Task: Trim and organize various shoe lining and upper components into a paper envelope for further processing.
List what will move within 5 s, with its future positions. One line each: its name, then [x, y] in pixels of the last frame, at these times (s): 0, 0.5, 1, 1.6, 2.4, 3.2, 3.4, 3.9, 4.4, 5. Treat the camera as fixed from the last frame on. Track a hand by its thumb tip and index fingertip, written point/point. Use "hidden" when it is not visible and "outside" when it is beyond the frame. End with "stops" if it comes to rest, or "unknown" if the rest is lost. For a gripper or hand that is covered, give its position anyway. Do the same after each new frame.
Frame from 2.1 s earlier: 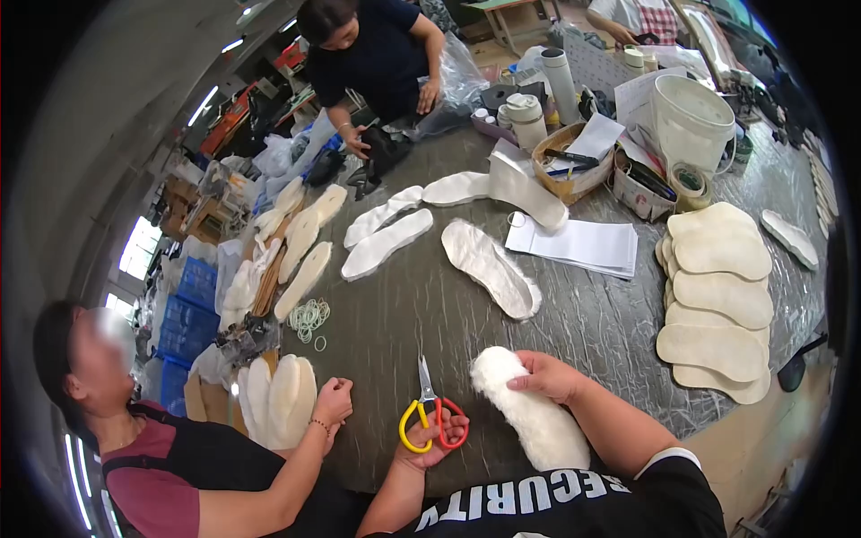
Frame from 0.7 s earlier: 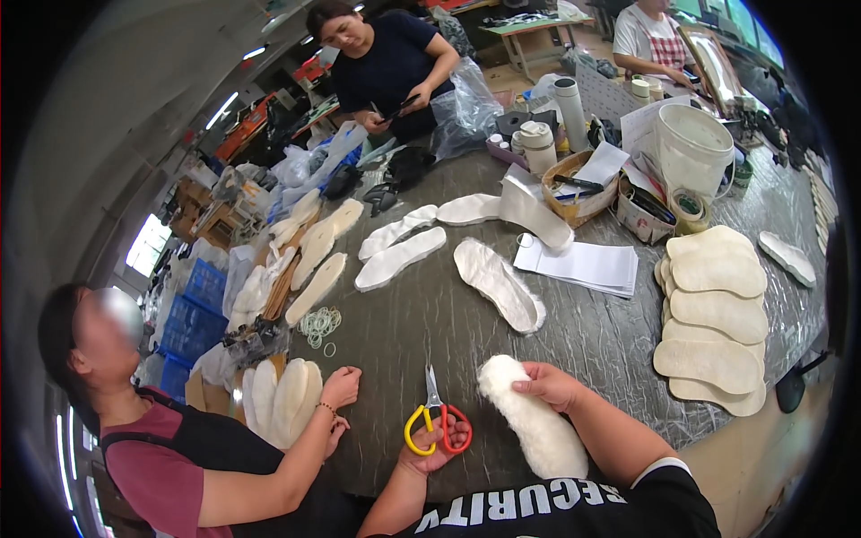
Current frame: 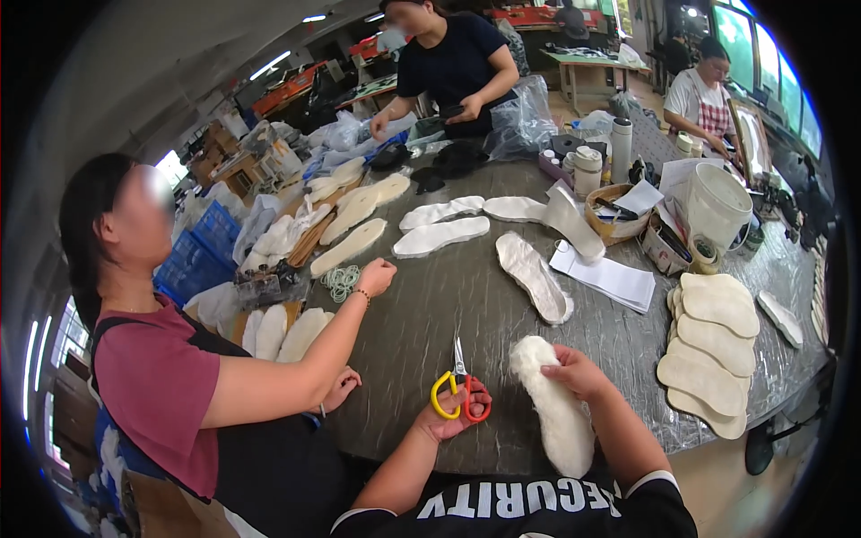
white fur-lined insole: [556, 406] [549, 433] [541, 436] [543, 426] [543, 426] [543, 426] [543, 426] [547, 439] [551, 433] [534, 437]
left hand: [464, 394]/[475, 384] [476, 398]/[487, 391] [485, 408]/[491, 397] [484, 405]/[487, 397] [471, 401]/[480, 393] [464, 401]/[476, 393] [466, 398]/[479, 391] [474, 406]/[487, 398] [473, 414]/[485, 402] [475, 408]/[483, 395]
right hand: [540, 370]/[532, 362] [529, 414]/[519, 396] [523, 422]/[517, 407] [544, 424]/[507, 377] [693, 503]/outside outside outside [528, 413]/[521, 398] [542, 426]/[523, 416] [536, 401]/[521, 379]

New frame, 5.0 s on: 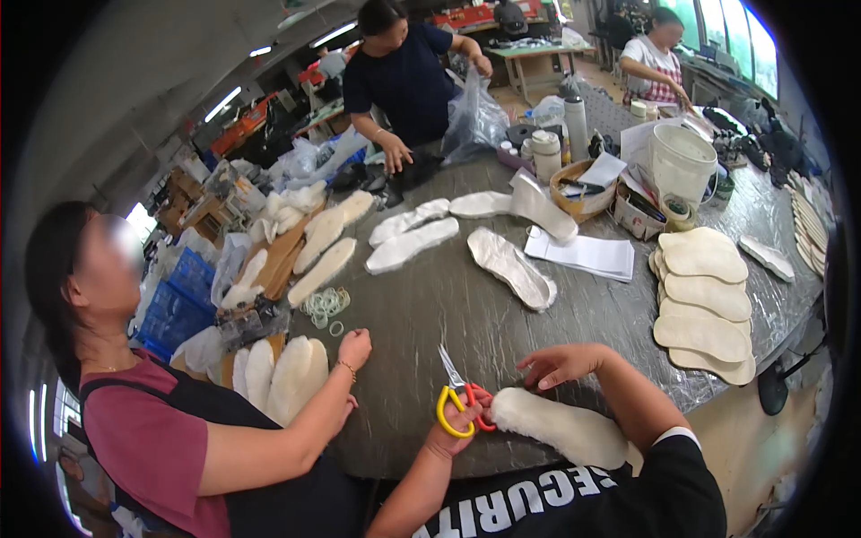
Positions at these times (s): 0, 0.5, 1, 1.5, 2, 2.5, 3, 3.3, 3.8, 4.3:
white fur-lined insole: [561, 428] [561, 428] [561, 428] [561, 428] [561, 428] [561, 428] [557, 429] [557, 423] [562, 405] [577, 410]
left hand: [478, 408]/[483, 394] [481, 397]/[485, 390] [404, 363]/[407, 359] [463, 395]/[466, 387] [460, 393]/[463, 387] [465, 401]/[464, 388] [450, 404]/[471, 399] [457, 403]/[475, 396] [471, 406]/[478, 400] [494, 411]/[493, 407]
right hand: [538, 390]/[519, 371] [395, 331]/[366, 322] outside outside outside [465, 472]/[438, 462] [519, 418]/[522, 397] [523, 412]/[518, 395] [534, 399]/[522, 384] [540, 396]/[531, 384]

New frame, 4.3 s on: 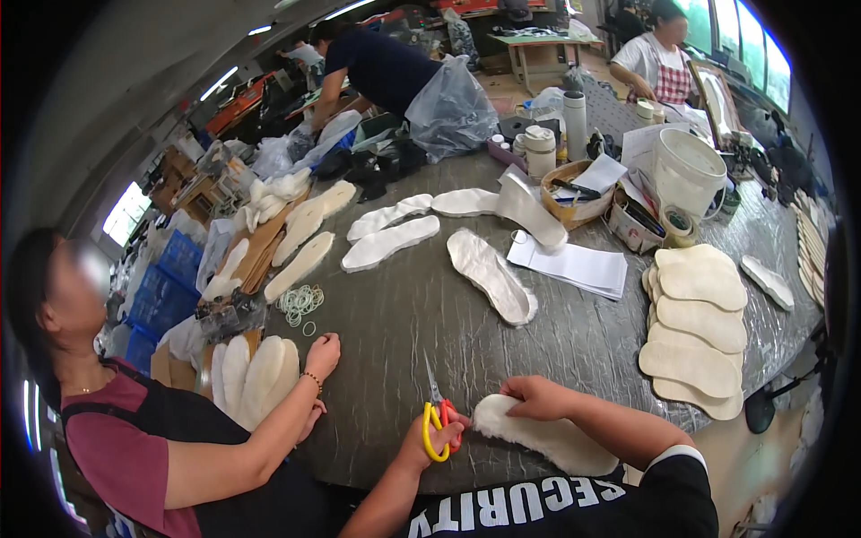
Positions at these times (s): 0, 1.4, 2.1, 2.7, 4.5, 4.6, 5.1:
scissors with red and yellow handles: [437, 406] [447, 398] [449, 399] [451, 394] [444, 374] [452, 372] [451, 375]
white fur-lined insole: [545, 434] [546, 432] [541, 438] [536, 428] [540, 419] [547, 415] [548, 374]
left hand: [459, 427]/[460, 422] [473, 419]/[468, 415] [479, 414]/[473, 409] [489, 404]/[474, 394] [475, 387]/[473, 382] [487, 394]/[479, 380] [484, 392]/[482, 378]
right hand: [509, 415]/[501, 401] [512, 402]/[503, 399] [509, 417]/[502, 402] [513, 406]/[506, 391] [508, 390]/[503, 380] [510, 392]/[505, 383] [543, 405]/[542, 393]

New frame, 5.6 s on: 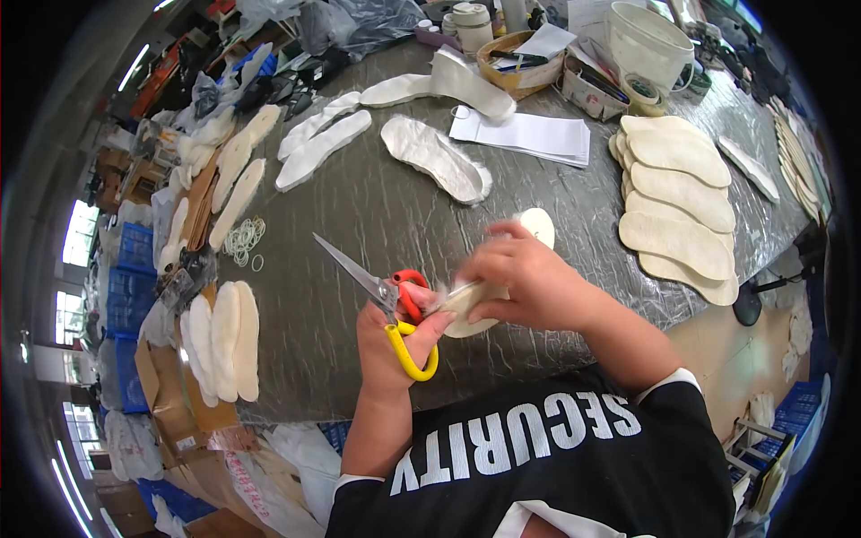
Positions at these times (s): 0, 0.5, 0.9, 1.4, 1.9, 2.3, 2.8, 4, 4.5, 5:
scissors with red and yellow handles: [391, 303] [399, 282] [382, 259] [399, 274] [421, 293] [485, 307] [484, 311] [467, 314] [460, 316] [471, 319]
white fur-lined insole: [495, 276] [518, 273] [509, 284] [481, 318] [513, 313] [524, 324] [523, 327] [510, 345] [512, 350] [504, 355]
left hand: [446, 318]/[421, 300] [463, 296]/[434, 276] [443, 266]/[421, 250] [462, 263]/[441, 261] [446, 292]/[427, 261] [467, 313]/[468, 277] [469, 316]/[468, 283] [441, 317]/[444, 297] [442, 319]/[440, 295] [452, 336]/[447, 308]
right hand: [477, 320]/[476, 284] [479, 291]/[475, 280] [471, 255]/[474, 216] [479, 284]/[480, 270] [540, 288]/[545, 279] [557, 301]/[564, 293] [544, 319]/[554, 301] [530, 325]/[530, 300] [531, 333]/[528, 307] [533, 328]/[533, 301]

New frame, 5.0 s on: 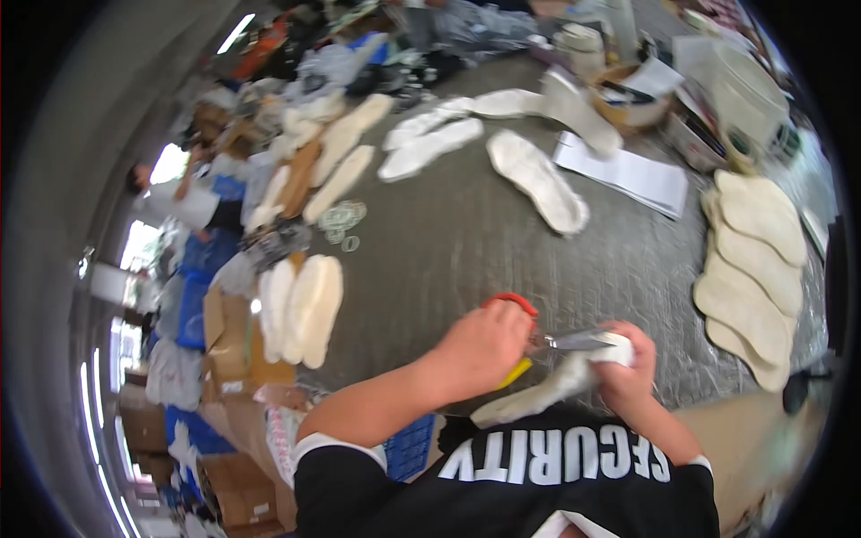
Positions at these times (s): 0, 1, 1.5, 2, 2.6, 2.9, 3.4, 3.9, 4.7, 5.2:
scissors with red and yellow handles: [538, 343] [514, 319] [530, 309] [517, 322] [517, 307] [518, 311] [497, 312] [491, 308] [541, 270] [556, 276]
white fur-lined insole: [558, 383] [555, 364] [561, 357] [552, 355] [555, 361] [556, 362] [556, 363] [551, 368] [578, 320] [611, 281]
left hand: [517, 354]/[519, 328] [523, 344]/[509, 327] [535, 331]/[523, 298] [498, 334]/[506, 298] [492, 301]/[502, 274] [495, 305]/[504, 282] [467, 319]/[481, 294] [468, 316]/[475, 295] [573, 306]/[567, 289] [602, 308]/[593, 295]
right hand: [591, 365]/[598, 339] [610, 335]/[597, 314] [603, 319]/[603, 308] [588, 324]/[588, 307] [581, 333]/[581, 316] [575, 336]/[576, 318] [564, 334]/[566, 320] [554, 336]/[554, 325] [601, 319]/[601, 309] [603, 319]/[624, 315]

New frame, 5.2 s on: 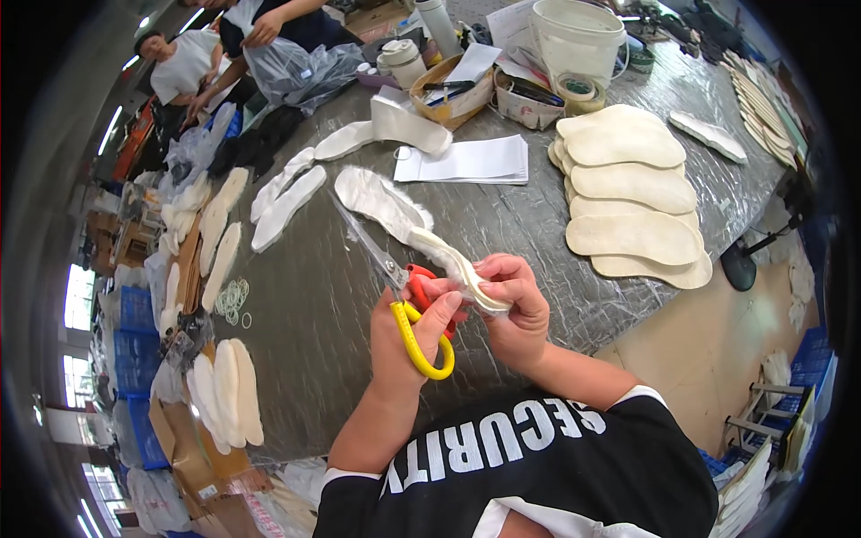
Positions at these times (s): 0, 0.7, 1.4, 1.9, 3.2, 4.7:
scissors with red and yellow handles: [400, 286] [300, 398] [345, 387] [389, 378] [392, 423] [389, 422]
white fur-lined insole: [457, 269] [388, 326] [408, 346] [453, 354] [463, 376] [453, 371]
left hand: [454, 297]/[444, 289] [355, 388]/[324, 381] [374, 400]/[361, 393] [400, 393]/[390, 387] [387, 442]/[374, 427] [390, 438]/[373, 422]
right hand: [469, 306]/[481, 295] [392, 371]/[379, 358] [404, 391]/[393, 382] [426, 388]/[415, 368] [428, 410]/[435, 372] [429, 398]/[422, 386]

